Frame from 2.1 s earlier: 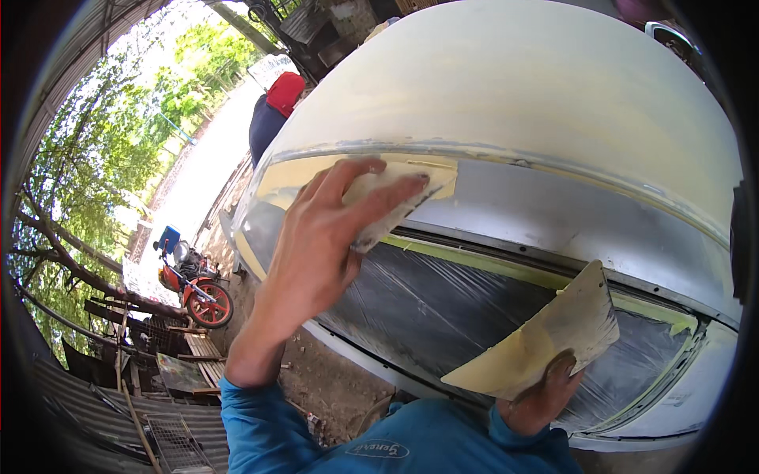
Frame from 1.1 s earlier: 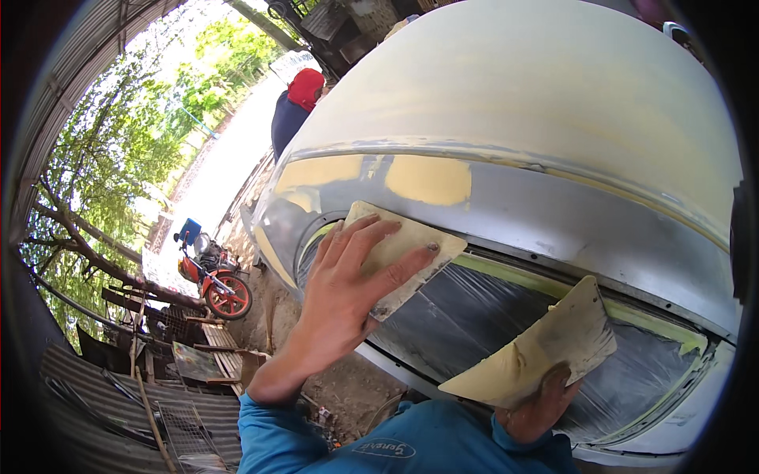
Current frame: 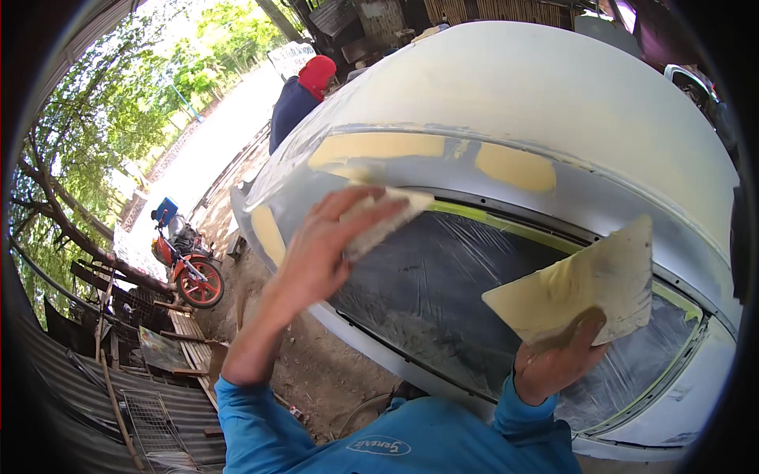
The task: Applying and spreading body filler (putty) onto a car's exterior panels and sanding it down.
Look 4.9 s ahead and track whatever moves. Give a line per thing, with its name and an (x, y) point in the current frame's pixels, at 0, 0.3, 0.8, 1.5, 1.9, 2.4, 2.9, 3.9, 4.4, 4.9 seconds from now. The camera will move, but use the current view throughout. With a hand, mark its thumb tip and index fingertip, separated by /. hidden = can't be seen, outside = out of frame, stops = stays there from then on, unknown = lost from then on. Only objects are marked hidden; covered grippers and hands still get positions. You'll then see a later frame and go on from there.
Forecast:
putty-coated rectangular spreader: (382, 217) (390, 141) (384, 183) (394, 181) (394, 142) (388, 190) (410, 350) outside outside outside
rectangular plate with yellow filler: (581, 290) (535, 301) (530, 318) (530, 310) (525, 319) (523, 313) (459, 296) outside outside outside
left hand: (349, 244)/(405, 209) (358, 156)/(400, 130) (337, 202)/(391, 164) (356, 204)/(406, 167) (360, 156)/(402, 133) (342, 218)/(395, 177) (410, 386)/(427, 367) outside outside outside
right hand: (565, 321)/(603, 306) (549, 328)/(562, 305) (536, 346)/(556, 321) (543, 343)/(554, 302) (528, 349)/(544, 317) (532, 343)/(550, 308) (466, 317)/(457, 297) outside/(476, 471) outside outside

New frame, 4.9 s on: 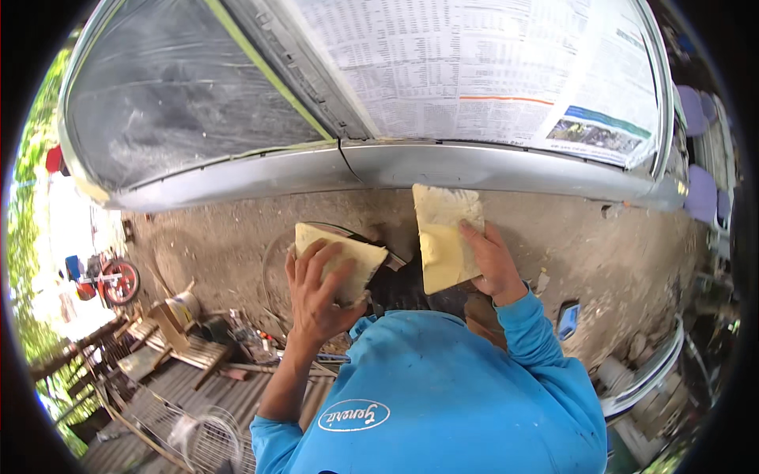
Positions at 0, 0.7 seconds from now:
putty-coated rectangular spreader: (339, 261) (455, 268)
rectangular plate with yellow filler: (448, 237) (530, 162)
left hand: (361, 294)/(354, 266) (457, 289)/(458, 259)
right hand: (453, 236)/(441, 227) (536, 170)/(521, 157)

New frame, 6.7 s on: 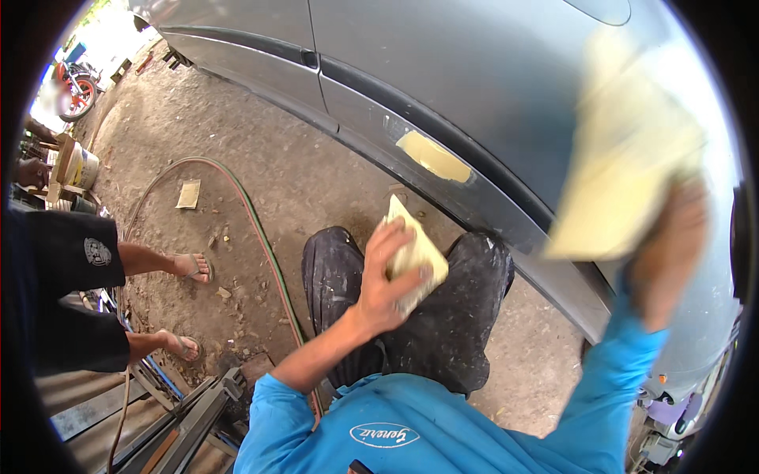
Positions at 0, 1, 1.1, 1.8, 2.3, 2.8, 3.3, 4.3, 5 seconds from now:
putty-coated rectangular spreader: (413, 252) (403, 228) (403, 202) (418, 169) (421, 162) (419, 169) (417, 176) (414, 173) (424, 171)
rectangular plate with yellow filler: (623, 160) (529, 280) (508, 286) (489, 307) stops
left hand: (428, 280)/(430, 268) (416, 263)/(439, 255) (416, 226)/(434, 219) (435, 189)/(451, 187) (440, 184)/(458, 183) (436, 186)/(451, 186) (432, 196)/(450, 194) (433, 190)/(448, 190) (441, 192)/(460, 189)
right hand: (657, 196)/(683, 161) (537, 293)/(540, 274) (523, 296)/(527, 279) (499, 310)/(498, 300) stops

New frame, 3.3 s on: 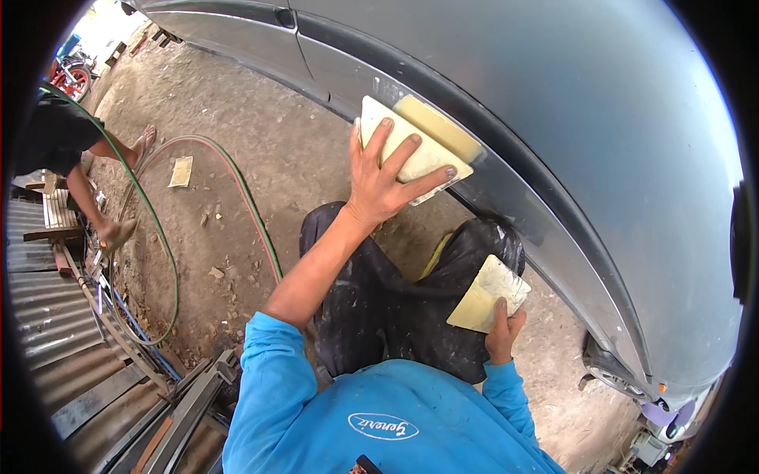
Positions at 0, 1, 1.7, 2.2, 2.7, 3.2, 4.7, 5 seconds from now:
putty-coated rectangular spreader: (412, 149) (409, 146) (420, 144) (409, 159) (430, 142) (415, 170) (413, 154) (424, 136)
left hand: (429, 174)/(450, 172) (431, 165)/(447, 167) (440, 169)/(462, 167) (426, 179)/(444, 176) (447, 168)/(468, 162) (424, 188)/(443, 182) (429, 179)/(450, 171) (439, 161)/(462, 154)

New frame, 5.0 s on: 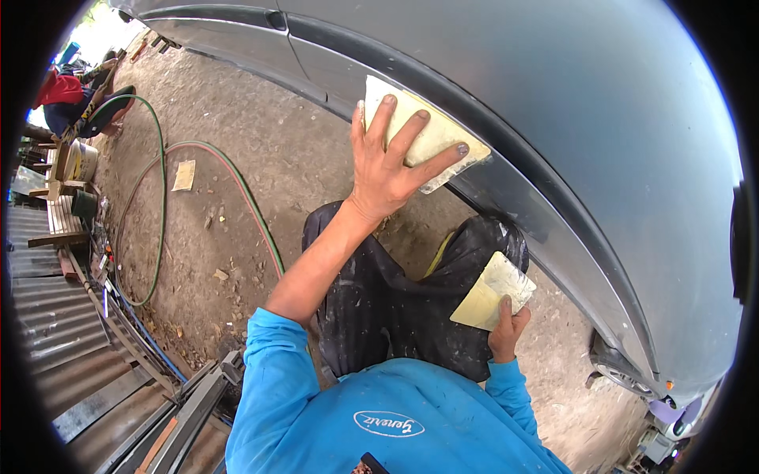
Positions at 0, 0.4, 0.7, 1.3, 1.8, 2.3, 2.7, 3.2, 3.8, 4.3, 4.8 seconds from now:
putty-coated rectangular spreader: (422, 133) (415, 137) (409, 154) (402, 124) (395, 139) (408, 155) (419, 133) (418, 131) (408, 153) (410, 147) (416, 130)
left hand: (438, 157)/(461, 149) (435, 157)/(456, 153) (428, 170)/(444, 168) (418, 150)/(426, 129) (406, 154)/(411, 138) (425, 178)/(445, 174) (441, 159)/(463, 149) (441, 155)/(464, 148) (426, 168)/(443, 166) (427, 167)/(447, 162) (436, 152)/(458, 146)

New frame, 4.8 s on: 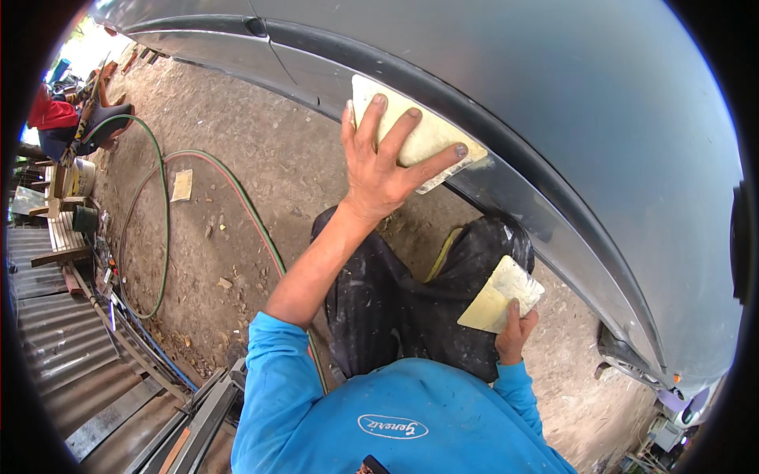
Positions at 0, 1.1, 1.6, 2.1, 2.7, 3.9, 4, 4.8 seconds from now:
putty-coated rectangular spreader: (413, 134) (409, 137) (409, 139) (406, 168) (394, 128) (410, 138) (407, 141) (457, 303)
rectangular plate with yellow filler: (503, 296) (502, 294) (502, 298) (502, 295) (502, 296) (502, 297) (503, 296) (491, 255)
left hand: (436, 155)/(459, 150) (430, 160)/(454, 153) (434, 156)/(455, 154) (417, 184)/(437, 179) (409, 144)/(418, 129) (432, 157)/(456, 152) (430, 160)/(453, 156) (456, 340)/(473, 311)
right hand: (514, 302)/(514, 287) (515, 301)/(514, 287) (515, 303)/(515, 288) (517, 302)/(518, 286) (514, 302)/(517, 284) (515, 302)/(514, 287) (515, 303)/(514, 288) (495, 280)/(487, 264)

